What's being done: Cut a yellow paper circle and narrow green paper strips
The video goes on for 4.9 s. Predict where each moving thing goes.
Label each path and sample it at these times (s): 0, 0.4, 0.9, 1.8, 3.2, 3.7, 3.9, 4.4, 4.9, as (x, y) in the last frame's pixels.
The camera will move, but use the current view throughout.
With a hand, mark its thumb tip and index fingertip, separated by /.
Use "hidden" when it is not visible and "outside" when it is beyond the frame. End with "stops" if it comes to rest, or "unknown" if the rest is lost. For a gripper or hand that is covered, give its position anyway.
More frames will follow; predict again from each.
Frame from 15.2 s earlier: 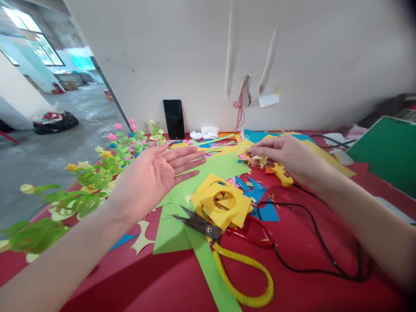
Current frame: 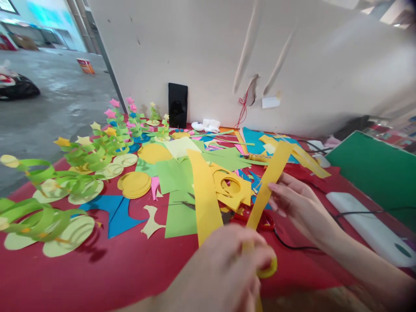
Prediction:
narrow yellow paper strip: (257, 211) (241, 228) (241, 235) (229, 240) (248, 213) (252, 219) (254, 224) (259, 226) (258, 228)
left hand: (240, 257)/(254, 235) (242, 230)/(242, 213) (241, 230)/(241, 242) (229, 228)/(243, 214) (241, 234)/(262, 249) (238, 236)/(258, 246) (241, 242)/(261, 258) (242, 245)/(262, 267) (239, 249)/(269, 264)
right hand: (269, 184)/(264, 180) (251, 203)/(242, 190) (252, 201)/(250, 205) (245, 239)/(228, 233) (260, 180)/(258, 180) (276, 190)/(276, 189) (279, 194)/(276, 196) (290, 195)/(284, 199) (290, 191)/(284, 196)

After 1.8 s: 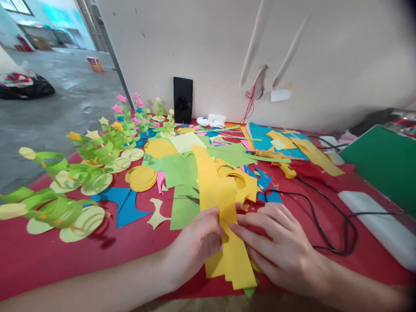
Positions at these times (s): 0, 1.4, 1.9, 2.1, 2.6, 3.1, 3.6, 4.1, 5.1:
narrow yellow paper strip: (233, 234) (252, 209) (257, 215) (259, 220) (264, 222) (263, 224) (264, 227) (261, 227) (249, 247)
left hand: (233, 223)/(248, 209) (245, 229)/(266, 245) (242, 232)/(262, 242) (245, 237)/(265, 254) (246, 240)/(266, 262) (243, 244)/(273, 260) (242, 246)/(268, 263) (243, 246)/(266, 264) (244, 233)/(255, 250)
right hand: (249, 235)/(232, 228) (267, 176)/(264, 175) (284, 186)/(283, 185) (286, 190)/(283, 192) (298, 191)/(292, 195) (298, 188)/(292, 193) (293, 183)/(287, 194) (288, 183)/(281, 191) (272, 197)/(268, 210)

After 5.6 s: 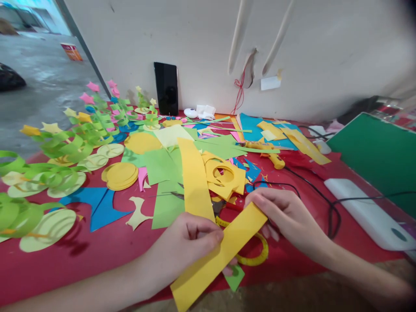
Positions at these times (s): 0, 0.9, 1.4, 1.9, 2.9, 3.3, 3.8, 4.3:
narrow yellow paper strip: (224, 249) (227, 234) (230, 234) (243, 239) (247, 247) (254, 233) (238, 241) (242, 249)
left hand: (230, 233)/(239, 255) (228, 224)/(222, 231) (227, 220)/(223, 223) (231, 231)/(226, 230) (237, 245)/(230, 248) (229, 231)/(225, 237) (227, 229)/(221, 213) (239, 268)/(223, 228)
right hand: (248, 199)/(245, 213) (229, 234)/(228, 222) (230, 220)/(235, 230) (230, 222)/(230, 232) (237, 226)/(238, 238) (244, 212)/(241, 221) (232, 225)/(227, 236) (237, 238)/(238, 248)

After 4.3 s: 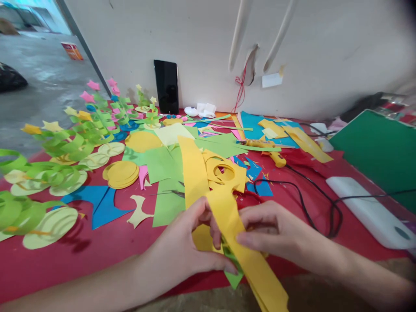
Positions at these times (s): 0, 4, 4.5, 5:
left hand: (240, 266)/(224, 226) (235, 287)/(236, 288) (236, 285)/(235, 285) (236, 290)/(236, 290)

